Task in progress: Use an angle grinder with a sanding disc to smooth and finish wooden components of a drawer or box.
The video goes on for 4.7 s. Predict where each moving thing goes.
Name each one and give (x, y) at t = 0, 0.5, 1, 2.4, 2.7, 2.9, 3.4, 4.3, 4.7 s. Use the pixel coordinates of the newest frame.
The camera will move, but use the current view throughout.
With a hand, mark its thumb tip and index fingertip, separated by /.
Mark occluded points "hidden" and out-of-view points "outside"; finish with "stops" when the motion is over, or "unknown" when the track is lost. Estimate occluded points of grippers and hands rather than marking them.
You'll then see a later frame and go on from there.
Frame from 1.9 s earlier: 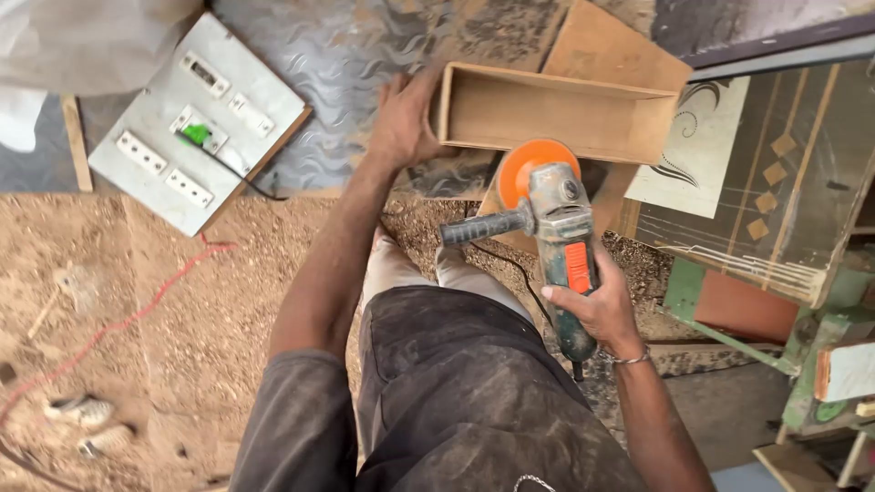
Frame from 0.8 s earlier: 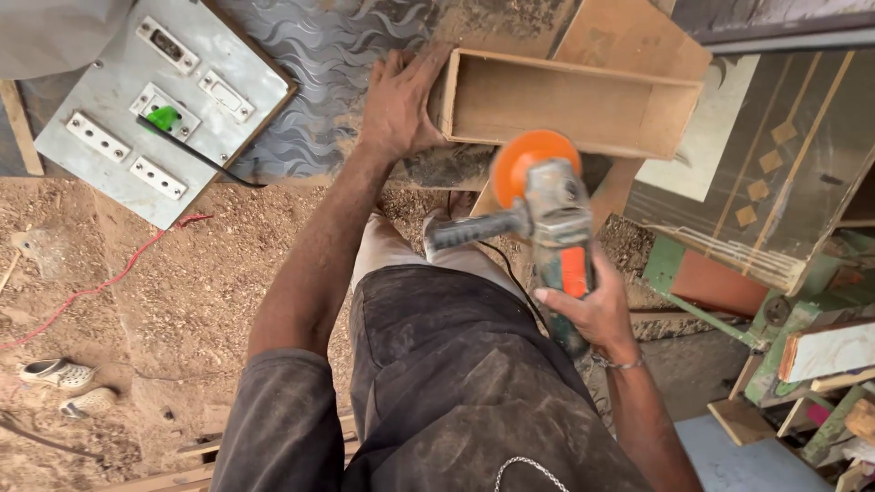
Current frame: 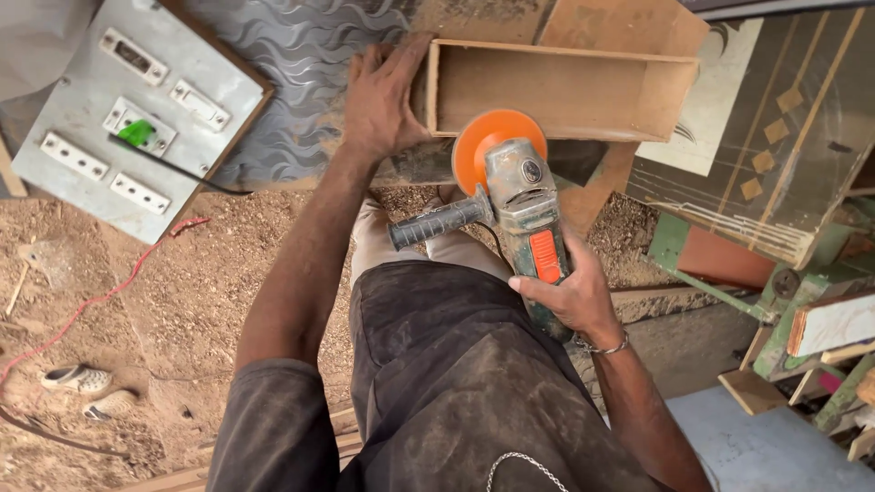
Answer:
angle grinder with orange disc: (530, 224) (590, 227) (620, 213) (577, 216) (617, 211) (652, 205) (620, 188) stops
long open wooden box: (558, 92) (557, 89) (547, 74) (530, 77) (524, 77) (521, 73) (503, 72) (491, 59) (492, 60)
left hand: (450, 132)/(425, 34) (450, 127)/(424, 28) (446, 130)/(415, 22) (413, 108)/(405, 29) (427, 111)/(405, 29) (436, 127)/(401, 28) (432, 122)/(398, 44) (418, 119)/(388, 27) (415, 115)/(381, 23)
right hand: (513, 281)/(532, 213) (564, 278)/(584, 224) (591, 258)/(612, 217) (556, 267)/(593, 194) (589, 259)/(625, 199) (619, 251)/(645, 201) (589, 239)/(613, 190) (596, 233)/(630, 175) (594, 237)/(611, 187)

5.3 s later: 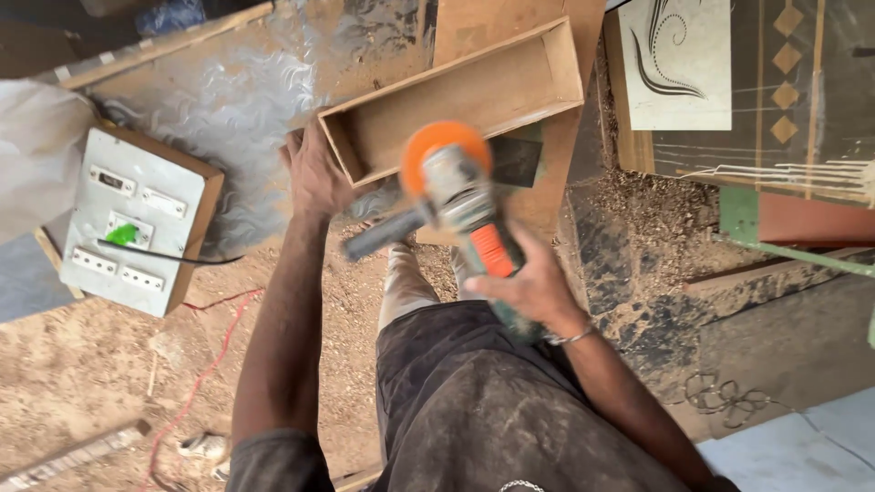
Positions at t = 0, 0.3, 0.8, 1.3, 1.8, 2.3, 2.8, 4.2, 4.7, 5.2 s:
angle grinder with orange disc: (476, 225) (564, 199) (453, 223) (420, 236) (394, 203) (411, 232) (446, 250) (632, 130) (612, 199) (595, 263)
long open wooden box: (454, 101) (461, 100) (464, 100) (463, 102) (473, 103) (464, 105) (465, 100) (460, 118) (453, 106) (452, 77)
left hand: (389, 176)/(332, 108) (394, 177)/(331, 106) (394, 177)/(330, 106) (393, 164)/(334, 108) (382, 162)/(339, 109) (377, 150)/(337, 105) (397, 173)/(334, 108) (353, 161)/(335, 105) (378, 165)/(333, 98) (392, 167)/(331, 90)
right hand: (469, 286)/(487, 213) (542, 253)/(559, 206) (444, 285)/(458, 212) (416, 295)/(425, 213) (387, 272)/(402, 187) (408, 295)/(422, 212) (441, 311)/(452, 253) (606, 190)/(626, 134) (586, 252)/(607, 197) (628, 294)/(601, 263)

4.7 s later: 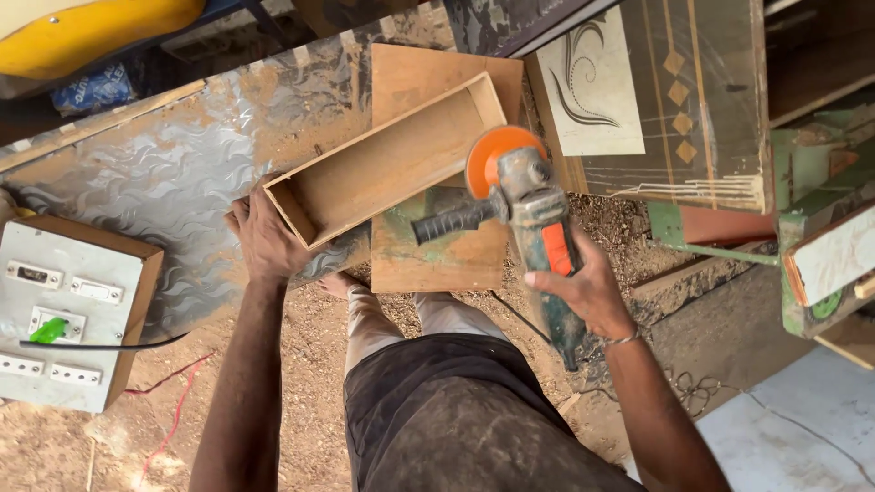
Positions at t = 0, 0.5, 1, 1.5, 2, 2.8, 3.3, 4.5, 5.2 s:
angle grinder with orange disc: (541, 224) (545, 283) (608, 306) (591, 314) (616, 322) (660, 295) (630, 279) (615, 296) (652, 292)
long open wooden box: (387, 160) (380, 136) (389, 178) (383, 179) (383, 174) (347, 170) (451, 195) (452, 151) (484, 153)
left hand: (324, 225)/(269, 170) (337, 225)/(266, 164) (295, 206)/(296, 219) (287, 236)/(277, 224) (322, 189)/(249, 173) (270, 246)/(211, 160) (477, 234)/(450, 173) (454, 239)/(349, 164) (456, 215)/(427, 121)
right hand: (527, 277)/(538, 223) (579, 308)/(552, 281) (616, 360)/(578, 298) (603, 368)/(572, 309) (618, 374)/(598, 319) (660, 339)/(636, 293) (642, 321)/(609, 278) (655, 330)/(596, 296) (659, 382)/(650, 296)

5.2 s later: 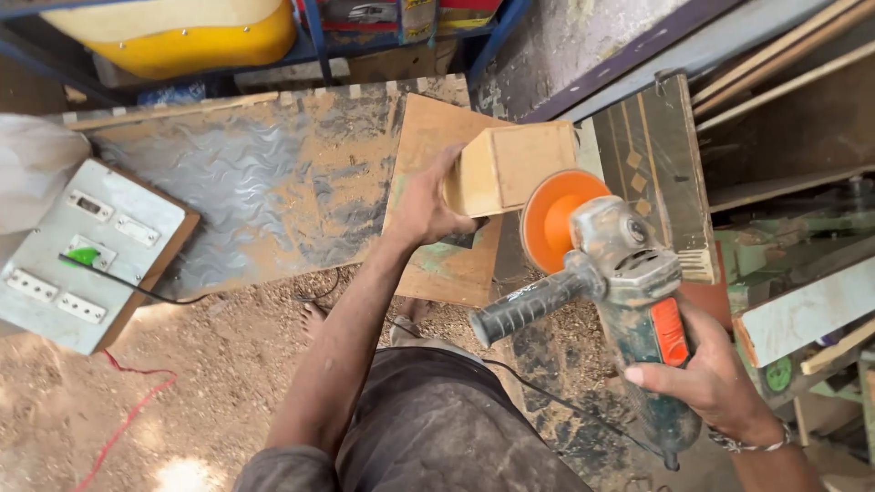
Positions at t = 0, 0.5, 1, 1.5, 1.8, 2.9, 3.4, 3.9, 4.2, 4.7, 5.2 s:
angle grinder with orange disc: (634, 294) (621, 260) (627, 228) (611, 211) (612, 217) (602, 253) (636, 230) (656, 287) (604, 301) (680, 299) (684, 320)
long open wooden box: (503, 172) (500, 178) (497, 175) (488, 177) (487, 178) (498, 179) (502, 179) (512, 178) (513, 179) (513, 178) (481, 194)
left hand: (472, 221)/(462, 141) (472, 223)/(463, 145) (469, 220)/(460, 143) (482, 216)/(462, 139) (479, 213)/(464, 140) (477, 223)/(473, 148) (493, 221)/(475, 145) (485, 220)/(480, 149) (484, 223)/(480, 153) (478, 219)/(473, 144) (508, 280)/(436, 182)
right hand: (640, 369)/(632, 303) (619, 342)/(612, 275) (629, 298)/(620, 232) (612, 278)/(603, 212) (608, 283)/(600, 220) (600, 330)/(600, 245) (636, 293)/(626, 233) (652, 348)/(636, 302) (609, 376)/(600, 314) (669, 370)/(667, 331) (682, 381)/(683, 337)

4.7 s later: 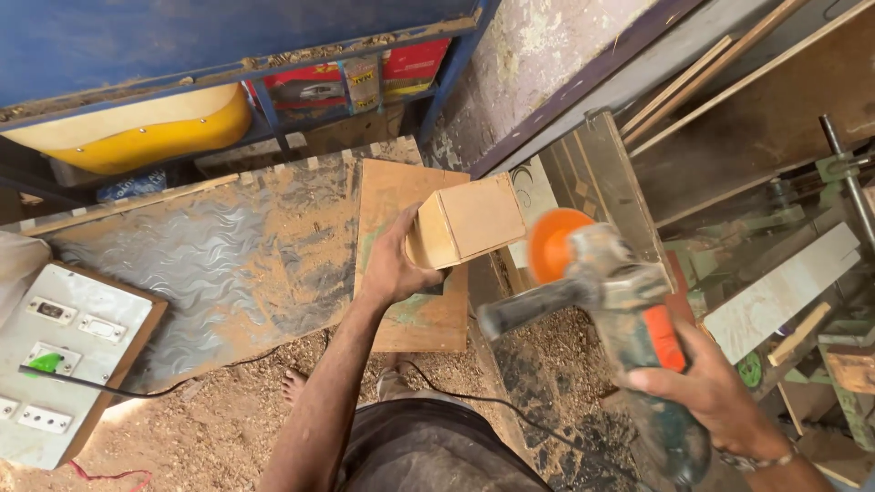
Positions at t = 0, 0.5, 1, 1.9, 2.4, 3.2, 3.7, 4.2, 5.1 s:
angle grinder with orange disc: (632, 312) (644, 329) (610, 329) (541, 363) (524, 265) (513, 364) (592, 327) (545, 286) (502, 355)
long open wooden box: (459, 225) (428, 249) (395, 236) (405, 240) (400, 242) (411, 239) (407, 239) (405, 239) (399, 235)
left hand: (435, 269)/(417, 201) (472, 323)/(381, 248) (397, 283)/(337, 207) (408, 285)/(367, 208) (411, 286)/(363, 209) (421, 285)/(368, 210) (403, 285)/(360, 209) (404, 285)/(363, 209) (405, 275)/(356, 207)
right hand: (634, 383)/(629, 343) (653, 390)/(650, 344) (625, 398)/(617, 335) (559, 432)/(542, 328) (541, 338)/(532, 255) (537, 441)/(511, 335) (602, 389)/(600, 330) (557, 358)/(554, 280) (524, 428)/(502, 326)

